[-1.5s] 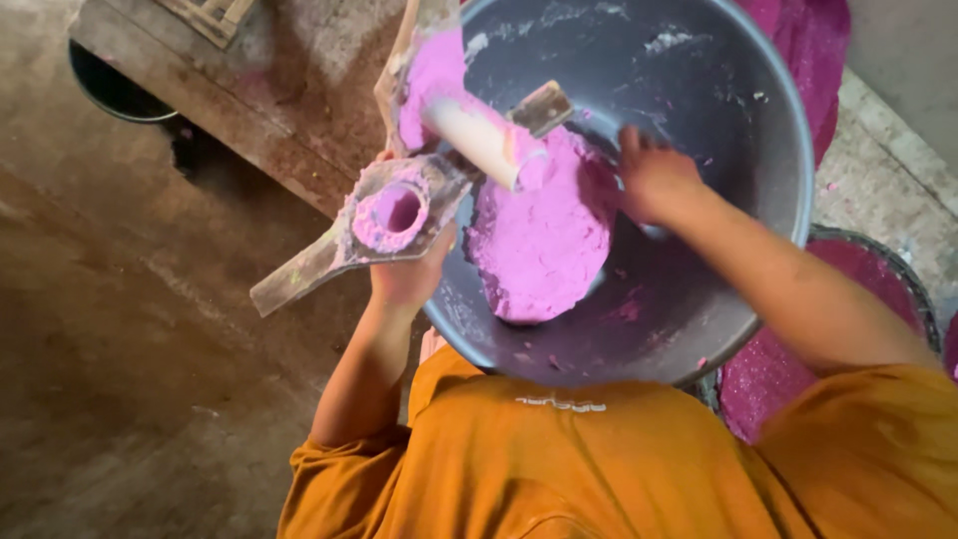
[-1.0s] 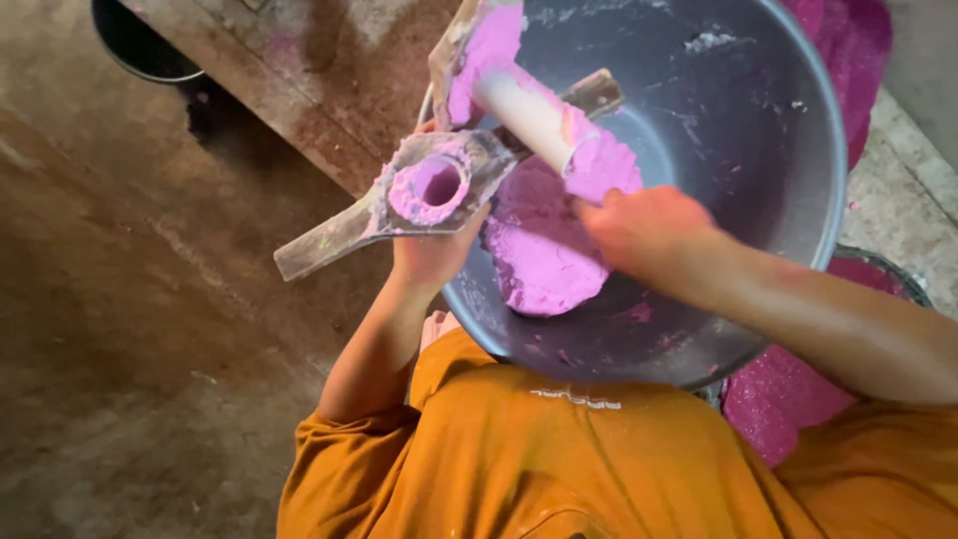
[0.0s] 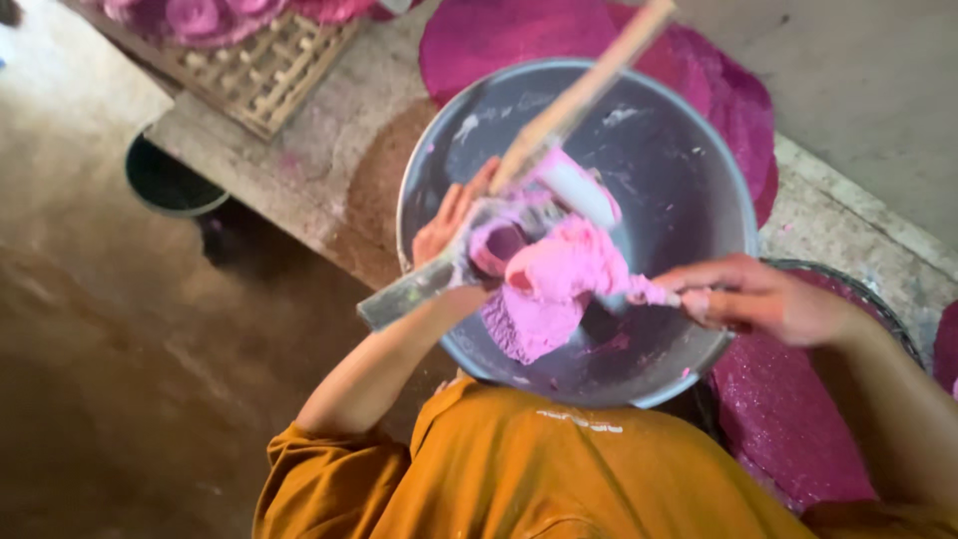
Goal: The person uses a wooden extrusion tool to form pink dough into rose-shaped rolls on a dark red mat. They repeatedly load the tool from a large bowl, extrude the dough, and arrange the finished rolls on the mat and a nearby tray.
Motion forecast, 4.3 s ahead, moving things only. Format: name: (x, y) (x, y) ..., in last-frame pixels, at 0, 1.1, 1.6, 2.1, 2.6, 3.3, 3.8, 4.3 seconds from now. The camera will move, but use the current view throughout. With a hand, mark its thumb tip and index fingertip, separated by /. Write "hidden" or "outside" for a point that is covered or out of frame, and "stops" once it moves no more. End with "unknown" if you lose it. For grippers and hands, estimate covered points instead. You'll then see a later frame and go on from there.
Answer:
wooden dough press: (501, 225) (507, 219) (484, 190) (525, 225) (515, 203) (441, 111) (432, 89) (637, 226)
thin wooden stick: (644, 290) (570, 261) (566, 245) (622, 270) (628, 242) (502, 232) (511, 197) hidden
left hand: (531, 243)/(510, 190) (520, 235)/(513, 188) (514, 225)/(518, 177) (531, 245)/(533, 190) (527, 238)/(524, 192) (472, 127)/(433, 75) (446, 84)/(425, 68) (575, 299)/(613, 276)
right hand: (674, 301)/(636, 291) (641, 306)/(613, 268) (664, 289)/(634, 254) (578, 275)/(572, 256) (601, 260)/(594, 235) (550, 268)/(538, 224) (556, 244)/(548, 208) (789, 246)/(732, 144)

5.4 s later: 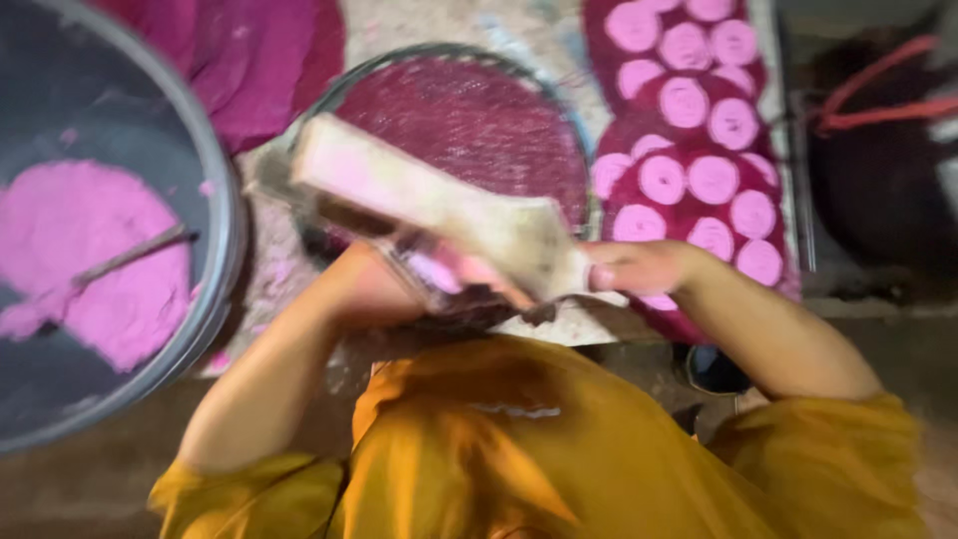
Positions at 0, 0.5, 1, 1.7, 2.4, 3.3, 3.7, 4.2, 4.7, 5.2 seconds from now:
wooden dough press: (457, 240) (514, 215) (475, 201) (445, 204) (469, 200) (493, 163) (586, 169) (642, 154) (636, 172) (621, 179)
pink dough rose roll: hidden hidden hidden hidden (387, 233) (387, 233) (410, 240) (434, 247) (437, 239) (423, 229)
left hand: (468, 306)/(483, 285) (380, 167)/(392, 123) (326, 129)/(344, 130) (257, 127)/(297, 131) (285, 123)/(327, 124) (299, 77)/(374, 55) (485, 234)/(493, 227) (502, 189)/(513, 193) (427, 183)/(438, 175) (394, 236)/(398, 225)
right hand: (586, 279)/(521, 290) (609, 239)/(581, 269) (547, 215)/(549, 256) (542, 227)/(534, 269) (566, 219)/(560, 265) (599, 193)/(576, 229) (667, 218)/(621, 229) (710, 219)/(640, 198) (690, 238)/(612, 222) (676, 241)/(597, 234)

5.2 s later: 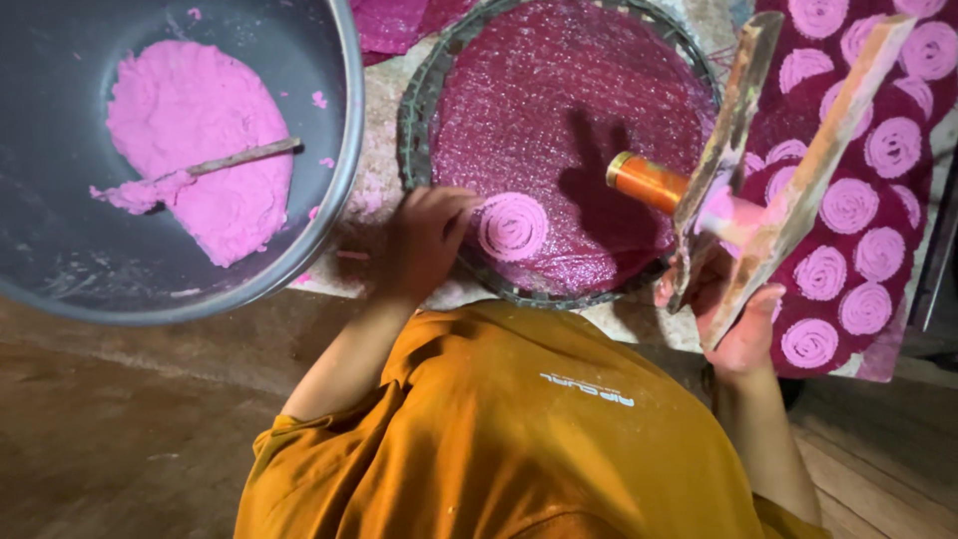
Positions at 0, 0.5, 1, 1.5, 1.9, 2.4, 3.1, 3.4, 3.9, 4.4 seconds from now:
wooden dough press: (741, 202) (728, 198) (724, 194) (723, 197) (724, 193) (710, 184) (567, 166) (543, 160) (563, 145) (563, 140)
left hand: (469, 211)/(476, 200) (471, 245)/(472, 237) (454, 267)/(469, 225) (444, 230)/(445, 205) (285, 127)/(276, 119) (438, 151)/(427, 117) (419, 39)/(474, 63) (395, 57)/(437, 82) (392, 41)/(449, 66) (380, 19)/(444, 43)
right hand: (791, 292)/(691, 256) (772, 286)/(672, 251) (765, 277)/(673, 243) (763, 283)/(673, 244) (765, 276)/(671, 242) (756, 266)/(665, 237) (646, 200)/(631, 255) (604, 195)/(614, 234) (633, 181)/(639, 218) (638, 171)/(644, 210)

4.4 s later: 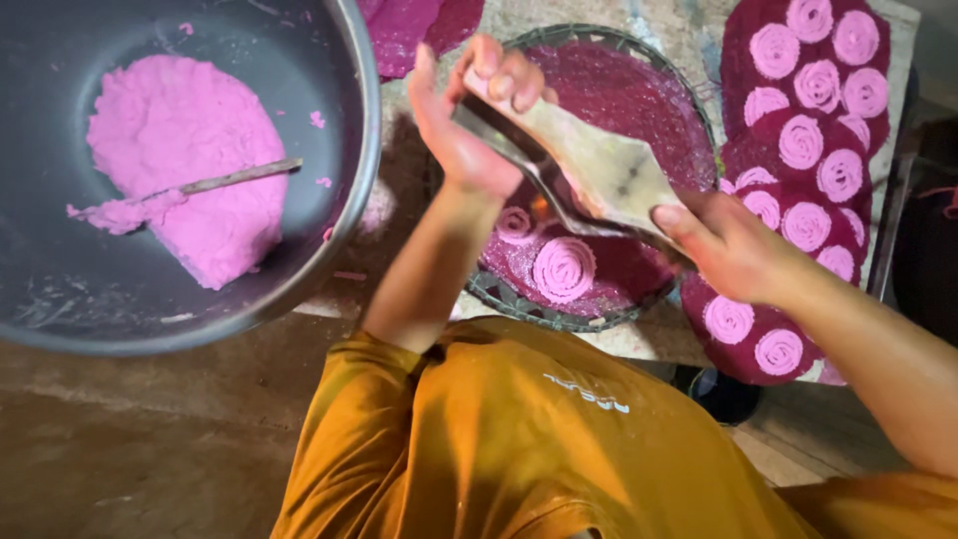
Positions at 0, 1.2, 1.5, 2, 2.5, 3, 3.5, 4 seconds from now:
wooden dough press: (591, 177) (618, 166) (655, 165) (710, 181) (731, 218) (744, 211) (706, 174) (568, 174)
pink dough rose roll: (513, 225) (513, 225) (513, 225) (520, 228) (526, 230) (533, 250) stops
left hand: (414, 51)/(481, 80) (476, 28)/(532, 55) (566, 195)/(586, 163) (532, 168)/(535, 152) (506, 216)/(512, 202) (479, 231)/(499, 214) (471, 215)/(449, 180) (444, 64)/(481, 80)
right hand: (660, 208)/(658, 241) (695, 216)/(682, 230) (729, 225)/(695, 231) (755, 254)/(695, 240) (750, 299)/(682, 271) (765, 298)/(692, 271) (756, 234)/(673, 241) (630, 196)/(623, 241)

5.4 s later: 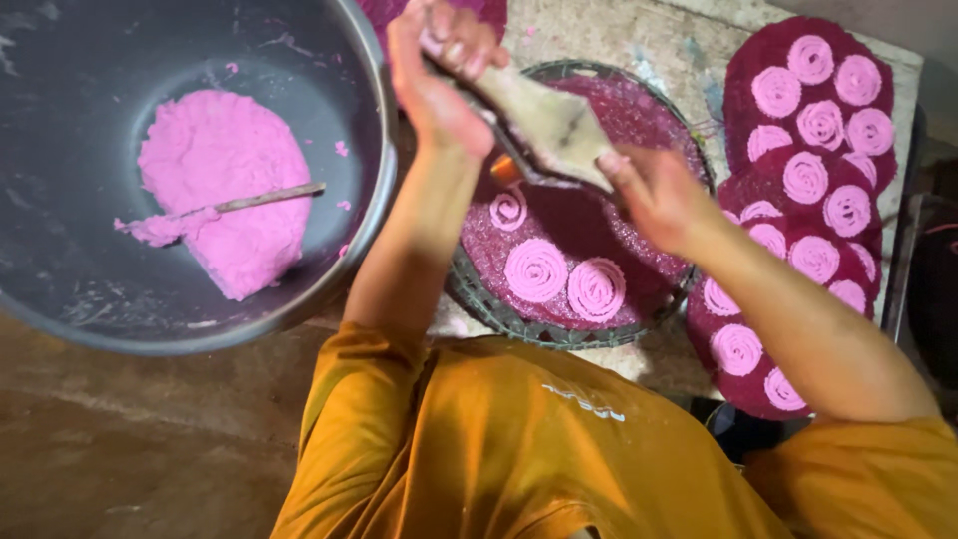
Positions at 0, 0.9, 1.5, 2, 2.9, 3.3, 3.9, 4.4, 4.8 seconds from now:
wooden dough press: (542, 132) (593, 137) (703, 120) (374, 331) outside (43, 253) (42, 265) (10, 262) (111, 259)
left hand: (412, 5)/(436, 41) (546, 191)/(565, 124) (514, 230)/(524, 207) (374, 419)/(344, 331) outside (53, 321)/(86, 292) (59, 329)/(80, 290) (47, 328)/(50, 280) (120, 321)/(149, 285)
right hand: (610, 156)/(610, 184) (669, 178)/(652, 201) (744, 183)/(688, 207) (499, 373)/(484, 313) (96, 316)/(86, 303) outside outside (10, 292)/outside (35, 321)/outside

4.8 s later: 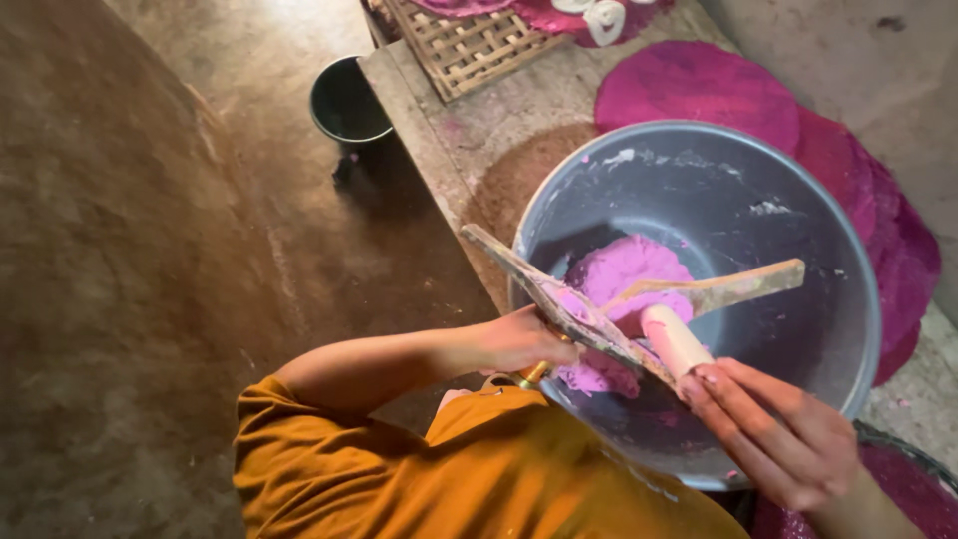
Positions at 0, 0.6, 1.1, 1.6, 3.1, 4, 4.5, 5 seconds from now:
wooden dough press: (606, 317) (523, 252) (550, 274) (528, 169) (625, 258) (574, 213) (578, 188) (614, 213)
thin wooden stick: (562, 287) (562, 287) (562, 287) (606, 295) (685, 299) (641, 294) (666, 290) (639, 272)
left hand: (578, 355)/(595, 343) (538, 291)/(534, 266) (571, 305)/(571, 289) (550, 208)/(547, 187) (627, 283)/(648, 233) (599, 243)/(613, 211) (595, 220)/(604, 175) (634, 224)/(634, 167)
right hand: (709, 398)/(699, 377) (594, 367)/(560, 332) (719, 491)/(692, 463) (618, 333)/(618, 308) (754, 326)/(730, 309) (764, 353)/(737, 317) (805, 367)/(767, 320) (707, 312)/(701, 279)

